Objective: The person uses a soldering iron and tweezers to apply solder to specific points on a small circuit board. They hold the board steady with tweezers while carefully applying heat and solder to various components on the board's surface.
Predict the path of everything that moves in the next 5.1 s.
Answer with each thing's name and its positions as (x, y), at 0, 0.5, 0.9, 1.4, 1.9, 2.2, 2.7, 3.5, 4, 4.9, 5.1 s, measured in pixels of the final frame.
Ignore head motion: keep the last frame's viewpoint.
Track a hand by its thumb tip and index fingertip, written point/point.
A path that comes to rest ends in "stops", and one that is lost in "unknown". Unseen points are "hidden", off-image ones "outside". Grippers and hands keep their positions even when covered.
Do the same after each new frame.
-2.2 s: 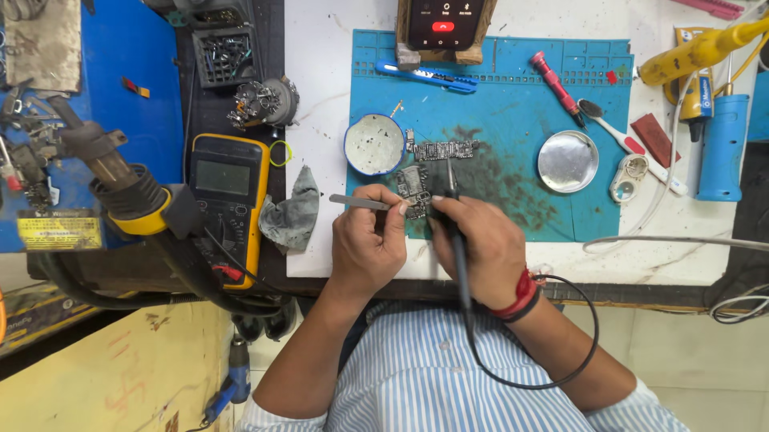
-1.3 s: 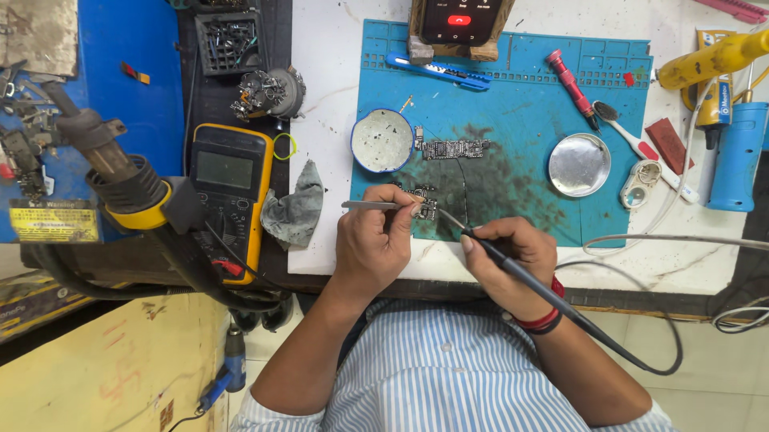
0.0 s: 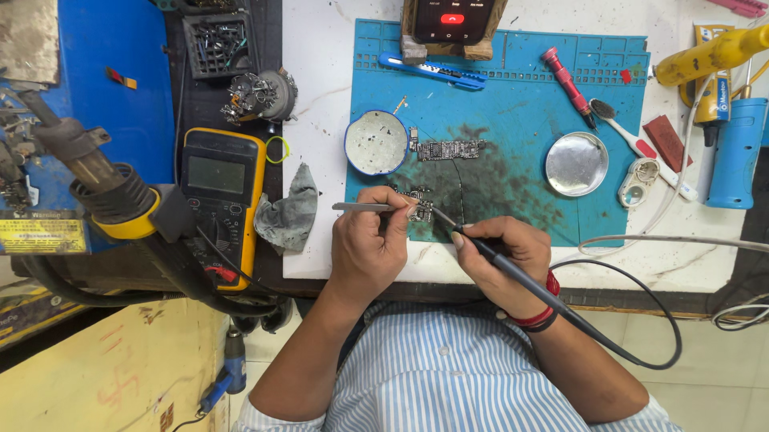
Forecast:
black soldering iron: (519, 275) (543, 258) (554, 248) (573, 228) (580, 209) (583, 204) (584, 185) (585, 164) (586, 152) (583, 143) (584, 139)
metal tweezers: (368, 206) (389, 188) (396, 173) (414, 154) (419, 134) (420, 128) (421, 113) (422, 90) (423, 79) (418, 69) (417, 65)
small circuit board with metal shield: (417, 205) (439, 187) (447, 173) (466, 154) (471, 133) (473, 128) (474, 112) (476, 89) (476, 78) (474, 69) (471, 63)
left hand: (409, 204)/(399, 200) (430, 187)/(419, 183) (438, 173)/(427, 171) (458, 155)/(447, 151) (462, 133)/(451, 129) (464, 129)/(453, 124) (465, 113)/(454, 108) (467, 90)/(456, 85) (467, 78)/(455, 74) (462, 67)/(450, 62) (461, 62)/(452, 57)
right hand: (460, 238)/(470, 230) (480, 218)/(492, 212) (489, 211)/(500, 206) (508, 195)/(520, 189) (512, 177)/(523, 173) (514, 173)/(525, 170) (517, 156)/(528, 150) (518, 132)/(530, 126) (518, 120)/(530, 112) (515, 111)/(525, 103) (515, 109)/(527, 102)

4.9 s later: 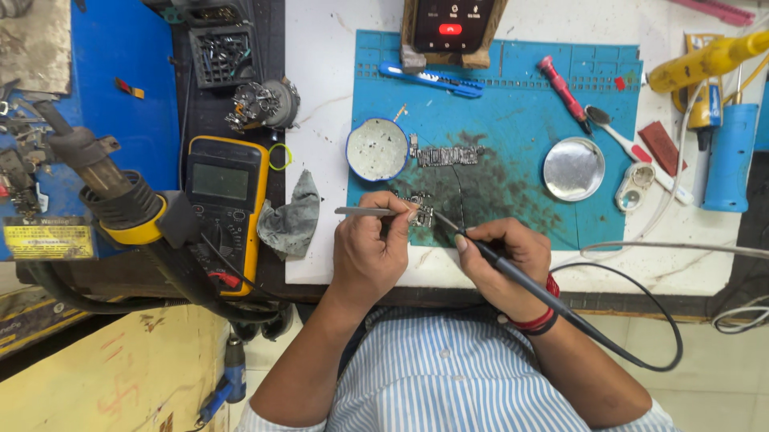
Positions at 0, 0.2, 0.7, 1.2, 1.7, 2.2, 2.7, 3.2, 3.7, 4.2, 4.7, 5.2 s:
black soldering iron: (520, 278) (520, 276) (524, 275) (529, 279) (528, 278) (529, 282) (529, 283) (524, 280) (526, 274) (525, 266) (464, 264) (520, 261)
left hand: (409, 209)/(398, 205) (409, 204)/(400, 200) (413, 203)/(403, 200) (417, 208)/(406, 202) (417, 205)/(406, 201) (419, 210)/(409, 207) (419, 214)/(408, 210) (416, 213)/(406, 209) (417, 207)/(406, 204) (412, 204)/(402, 201) (396, 206)/(381, 200) (407, 207)/(396, 204)
right hand: (461, 240)/(471, 233) (461, 240)/(471, 235) (464, 241)/(474, 238) (467, 244)/(478, 241) (467, 242)/(477, 237) (469, 245)/(479, 240) (468, 247)/(478, 242) (466, 243)/(476, 237) (467, 238)/(477, 231) (469, 227)/(476, 215) (449, 239)/(437, 211) (468, 225)/(474, 213)

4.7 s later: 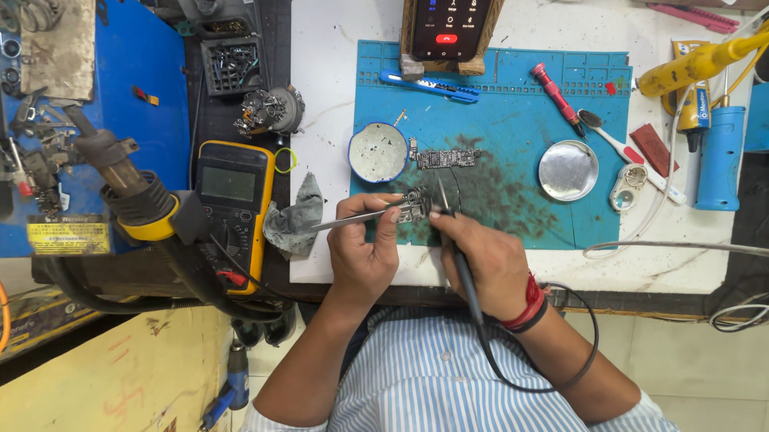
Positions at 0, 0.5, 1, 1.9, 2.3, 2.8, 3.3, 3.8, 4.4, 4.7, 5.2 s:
black soldering iron: (463, 266) (518, 264) (520, 260) (520, 261) (520, 262) (519, 262) (521, 260) (525, 260) stops
metal tweezers: (359, 217) (372, 217) (378, 218) (378, 220) (378, 221) (378, 220) (378, 218) (379, 216) (384, 213) stops
small circuit board with metal shield: (412, 208) (416, 208) (421, 203) (422, 205) (422, 206) (421, 207) (423, 205) (425, 203) (429, 202) stops
left hand: (395, 210)/(381, 204) (406, 211)/(396, 208) (414, 208)/(403, 204) unknown
right hand: (447, 243)/(436, 214) (467, 229)/(472, 217) (464, 226)/(474, 221) (466, 229)/(475, 224) (467, 229)/(475, 225) (464, 230)/(473, 224) (466, 228)/(475, 221) (470, 227)/(478, 222) stops

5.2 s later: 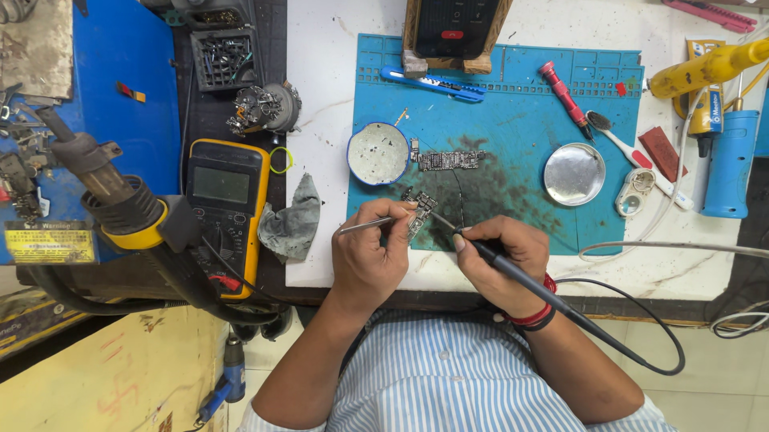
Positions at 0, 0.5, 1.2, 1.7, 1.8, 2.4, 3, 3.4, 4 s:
black soldering iron: (517, 274) (517, 277) (516, 277) (515, 277) (518, 277) (540, 73) (542, 187) (446, 256) (447, 238)
metal tweezers: (370, 223) (371, 225) (370, 227) (370, 227) (371, 226) (371, 226) (363, 224) (338, 223) (334, 229)
small circuit board with metal shield: (418, 211) (418, 213) (418, 215) (418, 216) (420, 214) (415, 217) (408, 216) (405, 221) (414, 211)
left hand: (410, 215)/(398, 211) (411, 217)/(399, 214) (411, 218)/(399, 215) (411, 217)/(399, 214) (411, 216)/(398, 213) (410, 220)/(397, 216) (402, 218)/(390, 212) (369, 215)/(353, 207) (369, 218)/(350, 212)
right hand: (461, 239)/(469, 234) (461, 242)/(469, 237) (460, 243)/(468, 238) (458, 243)/(467, 239) (461, 242)/(469, 238) (483, 61)/(566, 3) (511, 153)/(528, 126) (413, 252)/(424, 205) (413, 229)/(437, 191)

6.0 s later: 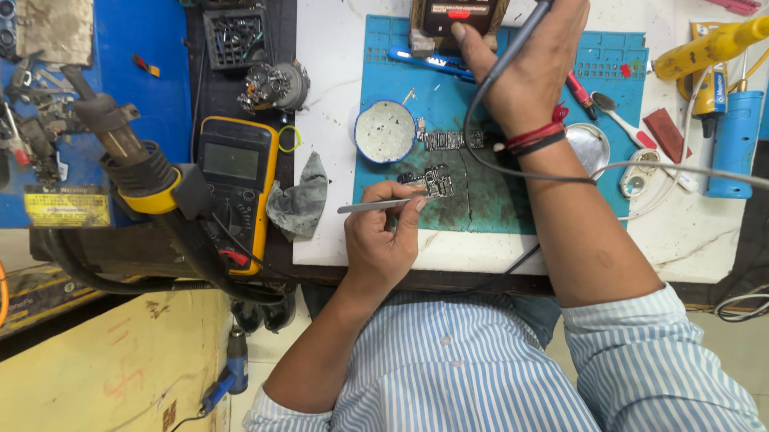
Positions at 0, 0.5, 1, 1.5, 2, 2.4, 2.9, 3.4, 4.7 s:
black soldering iron: (526, 31) (570, 164) (527, 256) stops
left hand: (419, 200)/(408, 192) (420, 196)/(410, 189) (420, 187)/(411, 182) stops
right hand: (456, 24)/outside (568, 136)/(569, 83) (475, 222)/(487, 215) (473, 216)/(483, 209) stops

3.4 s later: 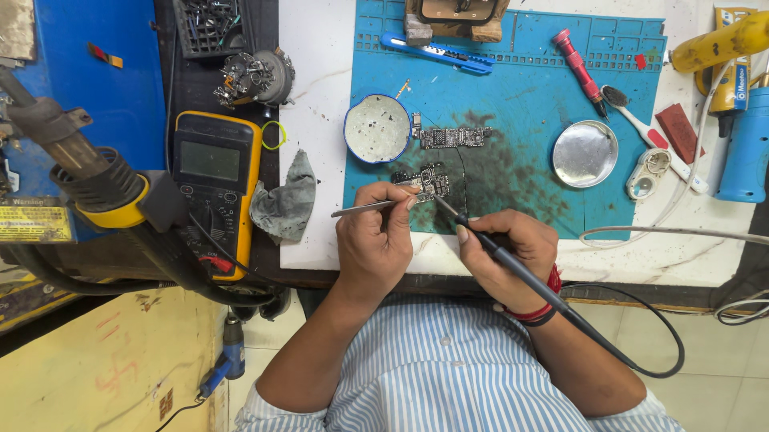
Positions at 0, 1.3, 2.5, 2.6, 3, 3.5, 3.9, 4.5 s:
black soldering iron: (519, 268) (522, 268) (522, 262) (523, 264) (521, 258) (526, 254) (529, 256) (528, 243)
metal tweezers: (369, 208) hidden (372, 203) (372, 203) (374, 199) (377, 196) (378, 193) (379, 186)
small circuit board with metal shield: (425, 184) hidden (429, 180) (429, 180) (430, 177) (434, 172) (434, 170) (437, 162)
right hand: (464, 230)/(475, 223) (466, 228)/(477, 221) (468, 223)/(479, 214) (468, 223)/(480, 214) (468, 220)/(479, 211) (470, 217)/(482, 207) (471, 215)/(483, 206) (472, 207)/(485, 197)

